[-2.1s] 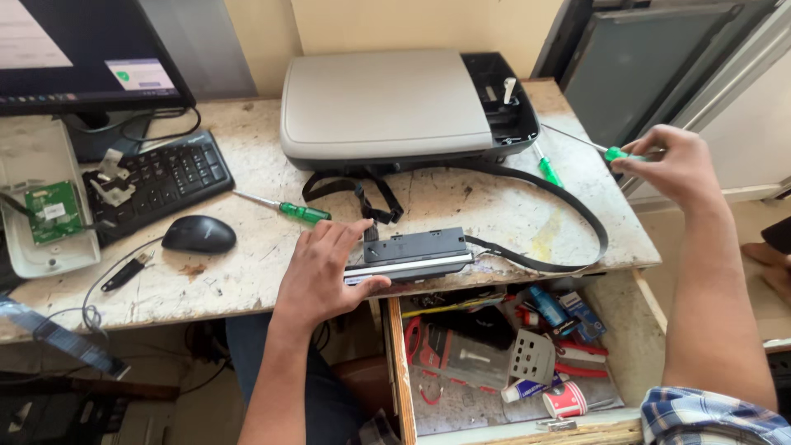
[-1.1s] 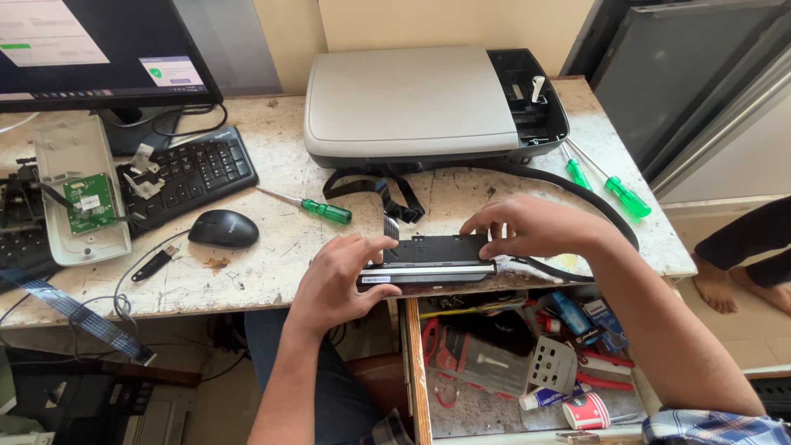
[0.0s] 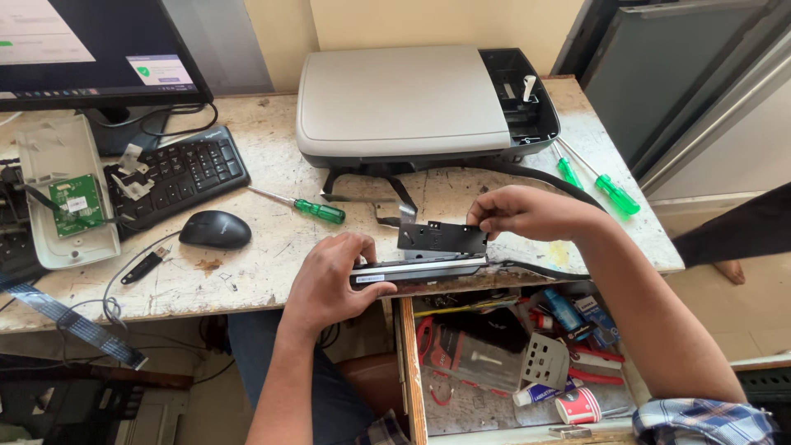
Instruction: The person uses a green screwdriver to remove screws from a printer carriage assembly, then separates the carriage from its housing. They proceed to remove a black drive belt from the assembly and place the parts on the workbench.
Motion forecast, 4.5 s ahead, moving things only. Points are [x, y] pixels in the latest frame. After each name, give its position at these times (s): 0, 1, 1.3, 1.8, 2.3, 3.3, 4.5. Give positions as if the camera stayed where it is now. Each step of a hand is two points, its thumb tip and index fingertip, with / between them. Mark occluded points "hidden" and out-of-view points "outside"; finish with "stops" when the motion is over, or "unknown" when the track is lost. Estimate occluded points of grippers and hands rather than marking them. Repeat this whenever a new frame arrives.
black scanner carriage assembly with gears: [418, 268] [426, 263] [426, 265] [425, 270] [424, 267] [412, 239] [421, 230]
black cover plate with attached ribbon: [441, 237] [438, 222] [433, 222] [434, 226] [433, 226] [457, 206] [459, 188]
left hand: [394, 287]/[368, 254] [401, 289]/[391, 258] [399, 289]/[393, 259] [399, 295]/[393, 264] [399, 293]/[391, 265] [371, 252]/[375, 259] [396, 264]/[413, 266]
right hand: [481, 228]/[472, 229] [476, 221]/[468, 223] [473, 217]/[464, 227] [477, 220]/[460, 225] [482, 226]/[457, 228] [469, 209]/[462, 199] [459, 201]/[449, 179]

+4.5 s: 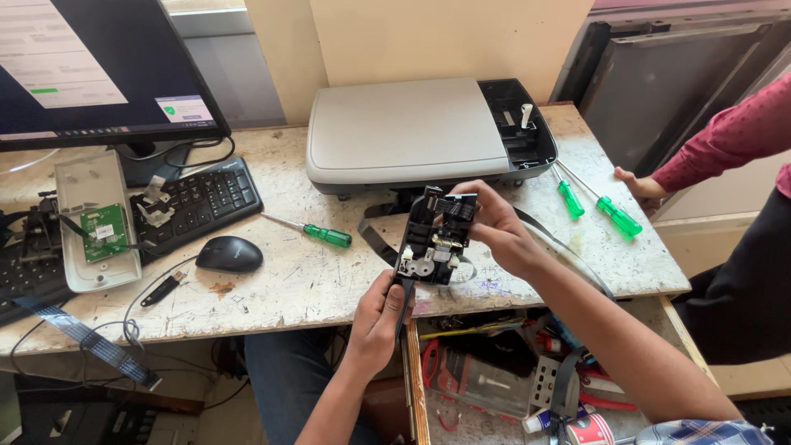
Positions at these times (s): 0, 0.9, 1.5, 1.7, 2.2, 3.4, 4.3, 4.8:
black scanner carriage assembly with gears: [423, 253] [431, 261] [435, 258] [435, 256] [428, 263] [427, 259] [424, 254] [327, 244]
black cover plate with attached ribbon: [459, 213] [471, 224] [478, 223] [478, 222] [476, 226] [481, 230] [484, 230] [472, 249]
left hand: [399, 285]/[416, 288] [413, 289]/[424, 290] [416, 286]/[425, 292] [417, 283]/[425, 293] [415, 282]/[425, 293] [412, 282]/[424, 292] [412, 281]/[427, 288] [320, 269]/[322, 270]
right hand: [459, 225]/[449, 204] [470, 228]/[466, 220] [462, 215]/[470, 224] [461, 213]/[469, 222] [462, 213]/[468, 218] [458, 232]/[454, 223] [471, 208]/[474, 201] [469, 212]/[464, 208]

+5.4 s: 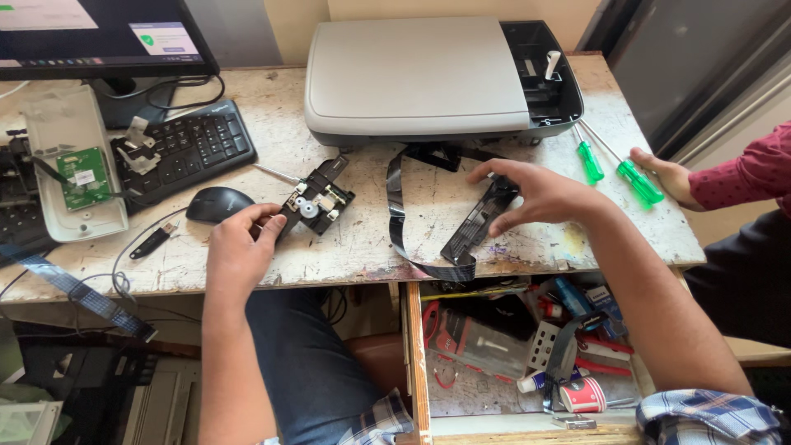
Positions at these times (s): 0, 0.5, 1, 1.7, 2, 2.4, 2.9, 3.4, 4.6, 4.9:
black cover plate with attached ribbon: [478, 220] [473, 225] [476, 224] [474, 215] [468, 216] [451, 228] [443, 222] stops
long black flat ribbon cable: [545, 188] [545, 188] [545, 188] [545, 188] [545, 188] [545, 188] [545, 188] [581, 227] [619, 208] [665, 139]
left hand: [283, 218]/[276, 209] [296, 215]/[279, 206] [338, 246]/[323, 206] [575, 416]/[582, 336] [547, 438]/[560, 360] [428, 243]/[438, 214] [418, 239]/[422, 224] [418, 236]/[421, 224] [403, 221]/[408, 202] [409, 224]/[412, 203]
right hand: [490, 234]/[471, 180] [494, 236]/[468, 204] [495, 235]/[469, 198] [476, 242]/[462, 201] [481, 243]/[453, 210] [473, 233]/[448, 211] [549, 219]/[533, 206] [603, 228]/[590, 200] [649, 238]/[673, 243] [693, 146]/[709, 170]

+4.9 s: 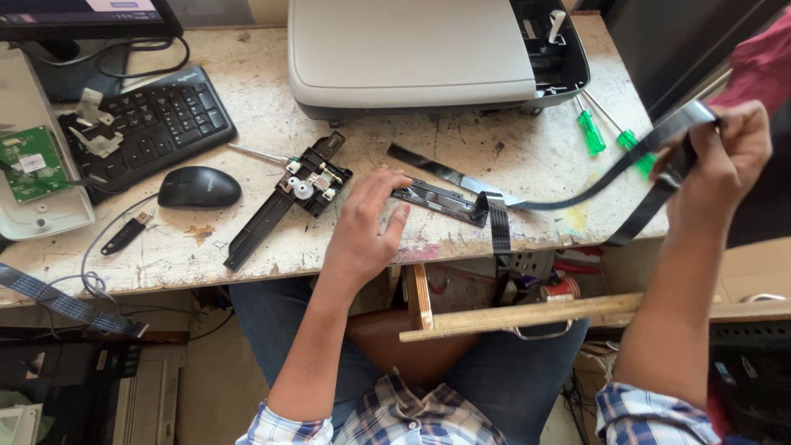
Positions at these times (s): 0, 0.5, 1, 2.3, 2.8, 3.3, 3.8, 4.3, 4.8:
long black flat ribbon cable: [692, 115] [656, 34] [608, 67] [580, 133] [590, 163] [570, 167] [526, 166] [513, 209] [515, 223]
left hand: [404, 207]/[407, 184] [418, 223]/[424, 202] [417, 221]/[411, 182] [383, 206]/[390, 186] [466, 304]/[474, 291] [528, 343]/[544, 316] [388, 286]/[398, 218] [383, 200]/[381, 206] [385, 201]/[382, 190]
right hand: [699, 120]/[713, 145] [666, 47]/[681, 71] [670, 2]/outside [548, 219]/[540, 196] [541, 202]/[548, 201] [560, 191]/[542, 204] [477, 244]/[486, 211] [507, 235]/[512, 222] [502, 256]/[513, 222]

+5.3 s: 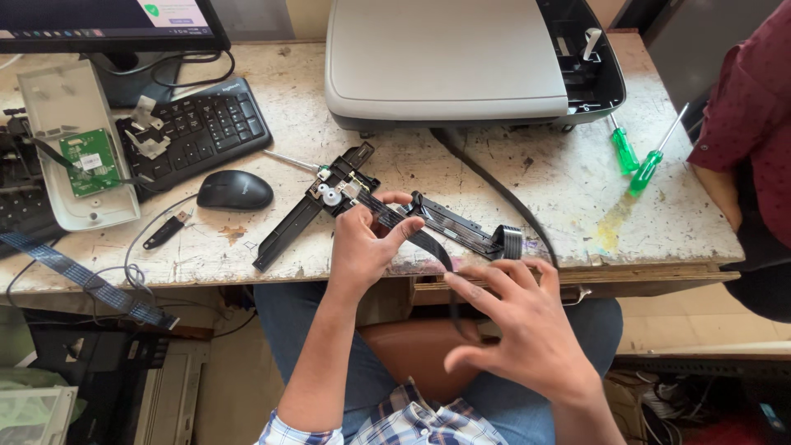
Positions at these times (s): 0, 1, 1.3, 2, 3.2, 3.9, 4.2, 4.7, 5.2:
long black flat ribbon cable: [541, 239] [513, 218] [583, 226] [623, 258] [636, 235] stops
left hand: [425, 222]/[410, 205] [406, 212]/[403, 203] [386, 226]/[400, 194] [406, 234]/[407, 189] [392, 230]/[388, 179] [398, 223]/[397, 186] [381, 236]/[396, 188] [400, 225]/[401, 196] [395, 226]/[400, 202]
right hand: [447, 354]/[451, 274] [516, 255]/[499, 227] [514, 255]/[484, 232] [467, 235]/[468, 222] [465, 243]/[464, 231] stops

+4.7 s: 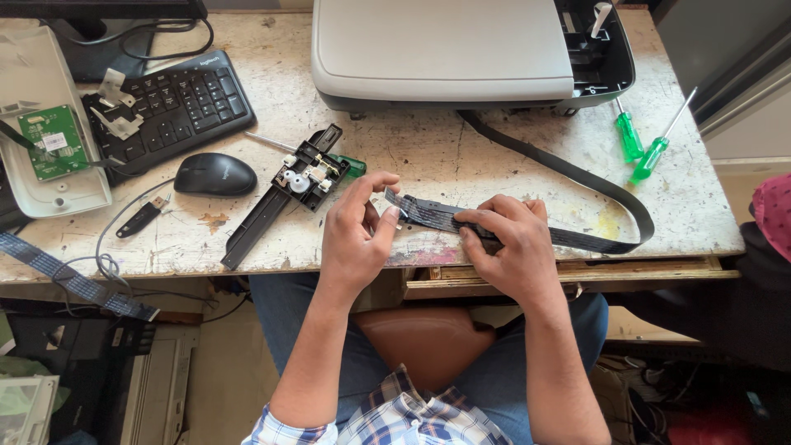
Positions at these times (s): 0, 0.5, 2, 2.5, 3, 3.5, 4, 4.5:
left hand: [394, 212]/[394, 181] [389, 213]/[394, 188] [388, 202]/[388, 179] [388, 200]/[386, 180] [399, 204]/[393, 188] [404, 208]/[396, 201] [407, 215]/[398, 210] [407, 216]/[400, 212]
right hand: [465, 231]/[460, 219] [465, 232]/[461, 218] [466, 230]/[465, 206] [470, 228]/[470, 204] [469, 230]/[468, 206] [465, 232]/[463, 209] [461, 231]/[459, 212] [461, 232]/[457, 215]

